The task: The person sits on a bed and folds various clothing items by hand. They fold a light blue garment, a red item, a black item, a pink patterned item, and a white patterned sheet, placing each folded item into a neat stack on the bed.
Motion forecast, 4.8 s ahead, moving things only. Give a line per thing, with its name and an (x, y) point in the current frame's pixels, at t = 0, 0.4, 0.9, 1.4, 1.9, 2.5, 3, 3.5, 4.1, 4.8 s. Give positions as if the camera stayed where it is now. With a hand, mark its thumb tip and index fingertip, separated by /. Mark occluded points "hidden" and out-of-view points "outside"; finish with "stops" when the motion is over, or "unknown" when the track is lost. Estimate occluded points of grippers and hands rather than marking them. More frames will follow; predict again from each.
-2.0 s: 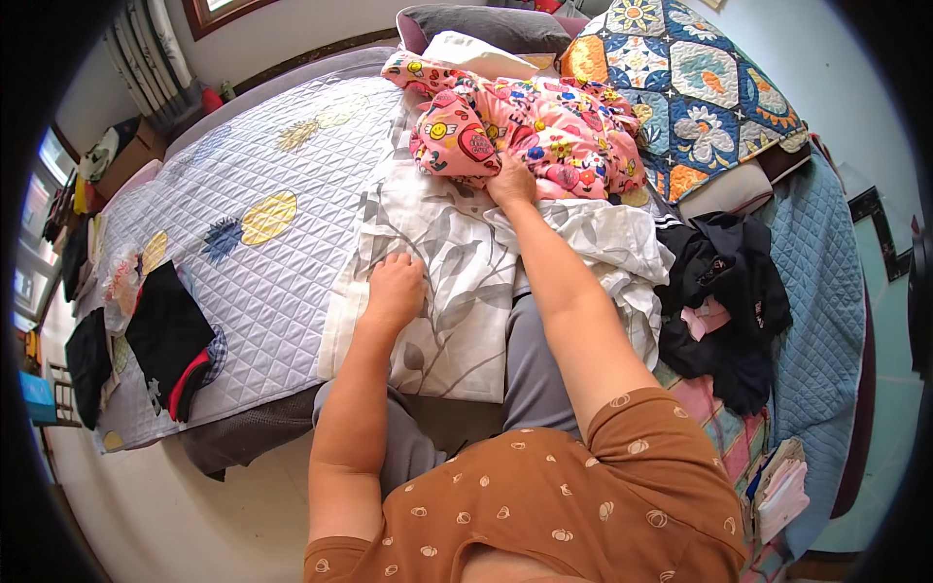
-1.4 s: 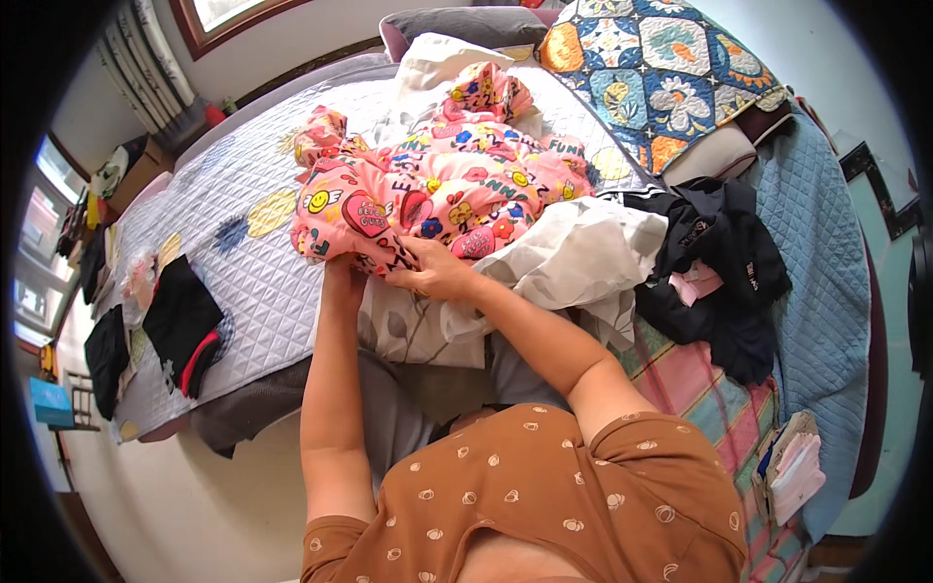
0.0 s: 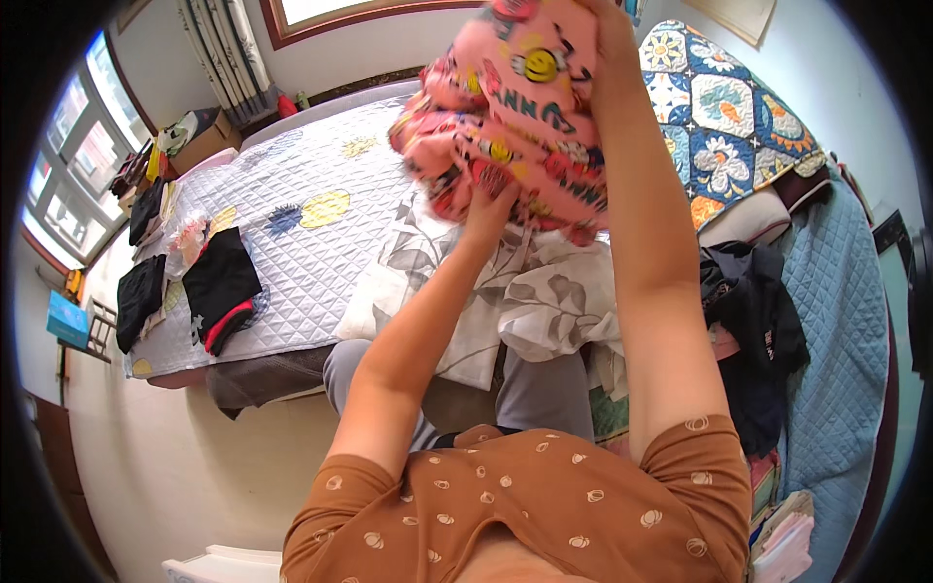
pink cartoon-print jacket: (510, 131) (479, 208) (451, 237) (465, 240) (455, 249) (463, 244) (496, 246) (502, 239) (496, 235) (487, 232)
left hand: (518, 188)/(517, 185) (423, 282)/(430, 276) (413, 303)/(406, 286) (448, 329)/(419, 288) (441, 333)/(438, 329) (281, 286)/(275, 284) (444, 226)/(440, 220) (411, 237)/(400, 200) (424, 239)/(412, 225) (453, 253)/(443, 222)
right hand: (566, 5)/outside (410, 280)/(405, 276) (463, 256)/(475, 229) (479, 296)/(487, 261) (442, 274)/(444, 233) (442, 269)/(472, 234) (522, 286)/(536, 260) (514, 277)/(526, 252) (446, 260)/(445, 232) (471, 204)/(463, 199)

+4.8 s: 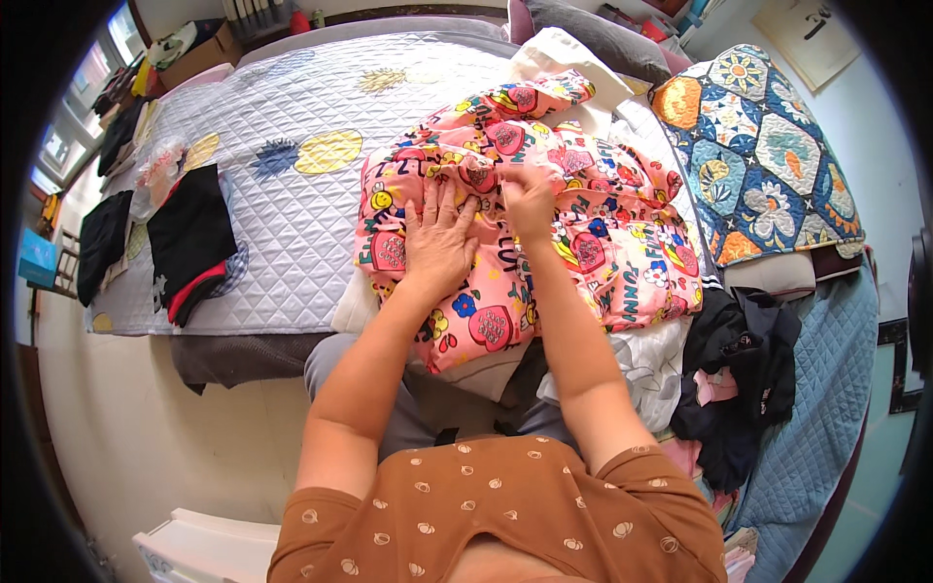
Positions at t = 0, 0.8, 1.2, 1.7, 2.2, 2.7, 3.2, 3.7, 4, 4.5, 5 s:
pink cartoon-print jacket: (525, 222) (502, 211) (517, 234) (534, 240) (546, 234) (530, 234) (529, 236) (539, 233) (531, 233) (518, 226) (557, 242)
left hand: (479, 238)/(474, 198) (488, 251)/(478, 200) (466, 235)/(456, 208) (486, 236)/(484, 200) stops
right hand: (510, 182)/(502, 174) (523, 67)/(514, 47) (527, 239)/(501, 219) (494, 277)/(496, 234) (616, 203)/(632, 188) (647, 189)/(660, 184) (658, 208)/(650, 208) (634, 199)/(621, 193) (625, 181)/(614, 159) (710, 162)/(706, 159) (636, 191)/(655, 173)

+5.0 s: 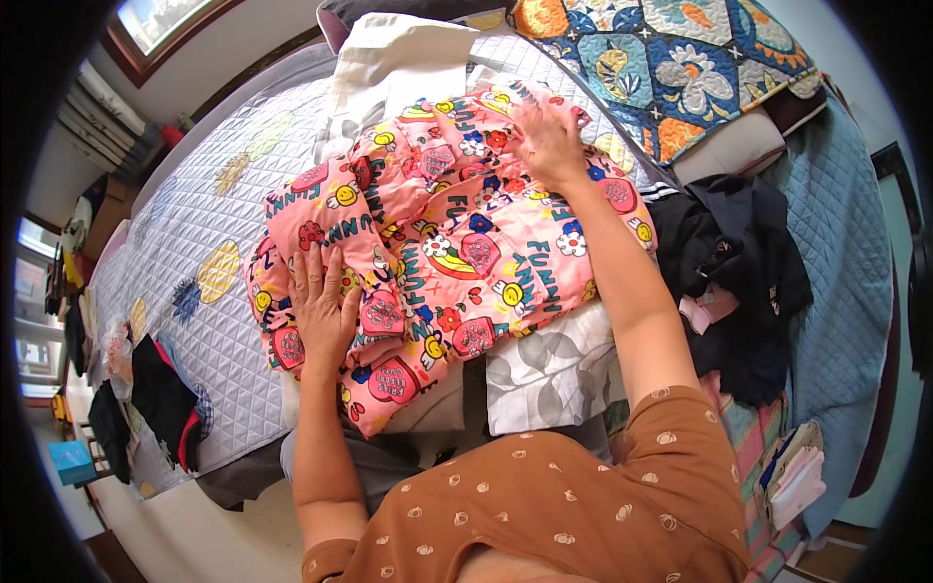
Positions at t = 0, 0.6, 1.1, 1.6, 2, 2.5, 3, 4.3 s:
pink cartoon-print jacket: (440, 248) (438, 238) (427, 250) (404, 267) (348, 283) stops
right hand: (509, 138)/(519, 107) (600, 166)/(602, 166) (583, 162)/(575, 164) (491, 173)/(462, 153) (289, 336)/(294, 285) (300, 266)/(291, 225) (302, 345)/(280, 298) (351, 417)/(324, 387)

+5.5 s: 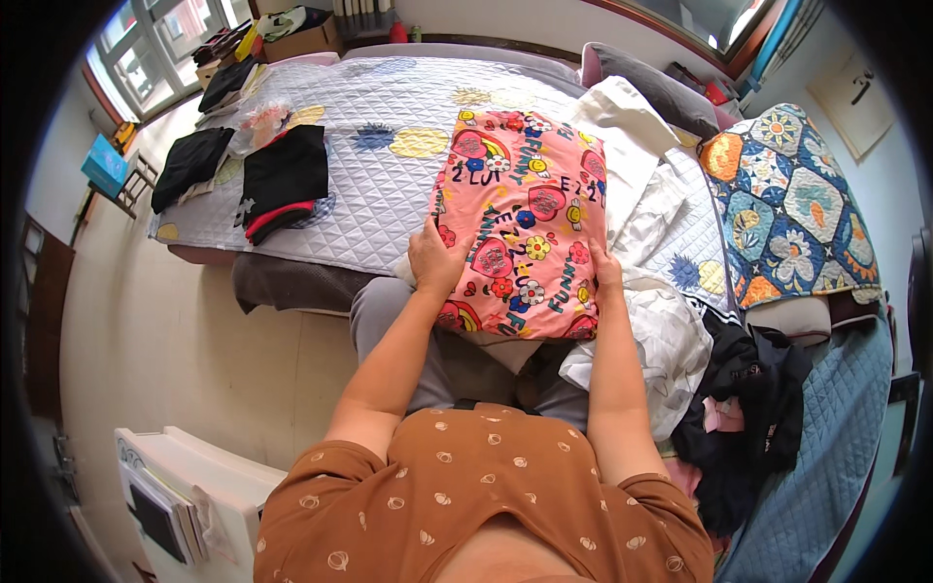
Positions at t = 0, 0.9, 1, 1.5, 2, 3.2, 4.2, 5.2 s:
pink cartoon-print jacket: (519, 226) (504, 233) (493, 226) (443, 60) (440, 76) (459, 82) stops
white leaf-print curtain: (630, 160) (630, 160) (630, 160) (630, 160) (630, 160) (554, 236) (503, 219) (512, 212)
left hand: (474, 238)/(430, 215) (465, 242)/(467, 228) (455, 236)/(458, 224) (384, 50)/(381, 42) (423, 135)/(415, 116) (442, 280)/(432, 255) (360, 252)/(338, 222) (388, 297)/(393, 291)
right hand: (596, 240)/(587, 241) (583, 255)/(566, 246) (578, 253)/(561, 244) (504, 104)/(499, 91) (412, 126)/(402, 125) (531, 313)/(562, 289) (539, 262)/(539, 267) (603, 204)/(594, 198)

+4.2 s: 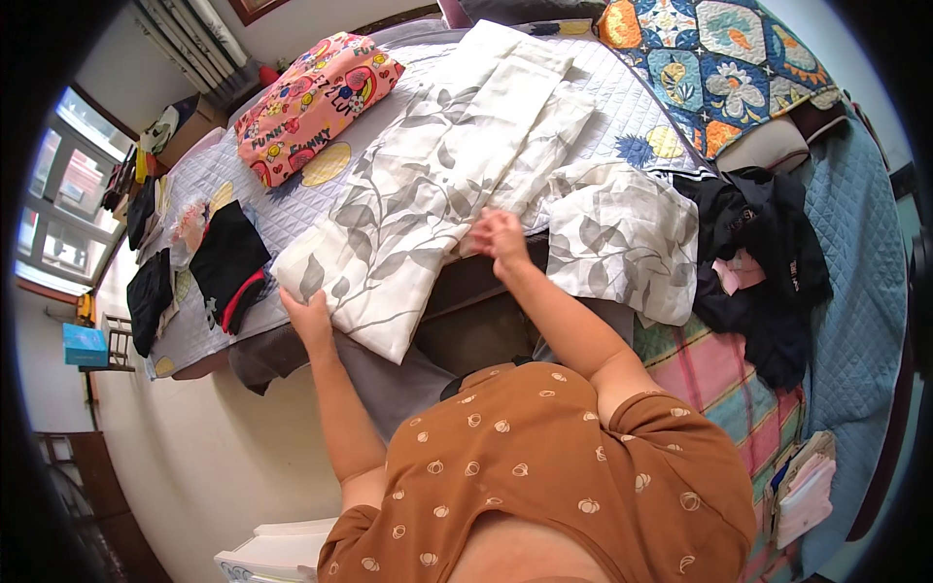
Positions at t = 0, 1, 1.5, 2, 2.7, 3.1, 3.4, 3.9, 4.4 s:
white leaf-print curtain: (430, 189) (437, 176) (526, 209) (359, 227) (382, 212) (447, 165) (492, 170) (455, 193) (433, 200)
left hand: (321, 289)/(290, 275) (355, 319)/(357, 312) (332, 357)/(337, 347) (253, 374)/(262, 361) (306, 343)/(288, 328) (254, 207)/(257, 186) (264, 231)/(268, 216) (346, 288)/(316, 263) (324, 308)/(323, 303)
right hand: (484, 210)/(487, 215) (520, 126)/(510, 125) (710, 41)/(684, 25) (439, 103)/(429, 110) (521, 95)/(512, 95) (663, 6)/outside (691, 106)/(684, 103) (544, 141)/(540, 153) (537, 122)/(534, 115)

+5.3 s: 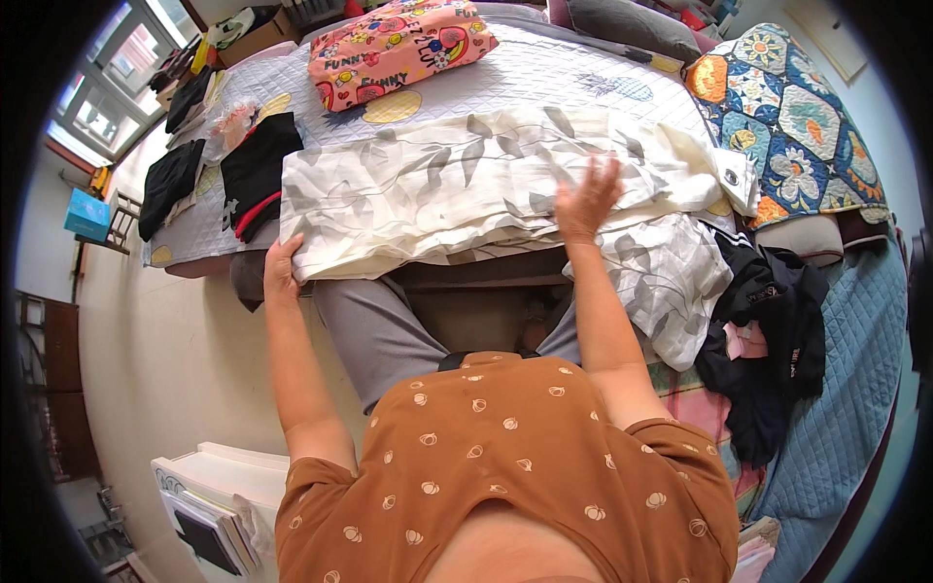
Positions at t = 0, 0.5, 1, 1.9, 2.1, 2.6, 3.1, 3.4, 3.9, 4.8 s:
white leaf-print curtain: (488, 187) (505, 175) (570, 171) (455, 188) (458, 185) (542, 167) (532, 173) (507, 157) (489, 171) (444, 143)
left hand: (301, 235)/(303, 224) (342, 164)/(341, 143) (480, 176)/(447, 151) (273, 223)/(273, 199) (288, 195)/(293, 167) (548, 130)/(525, 100) (440, 198)/(428, 175) (361, 184)/(354, 157) (489, 231)/(474, 184) (359, 173)/(396, 168)
right hand: (561, 184)/(591, 157) (432, 270)/(435, 204) (532, 211)/(520, 208) (500, 213)/(502, 203) (485, 232)/(488, 200) (569, 199)/(570, 187) (652, 161)/(646, 157) (643, 105)/(634, 98) (646, 179)/(671, 189) (433, 155)/(436, 145)

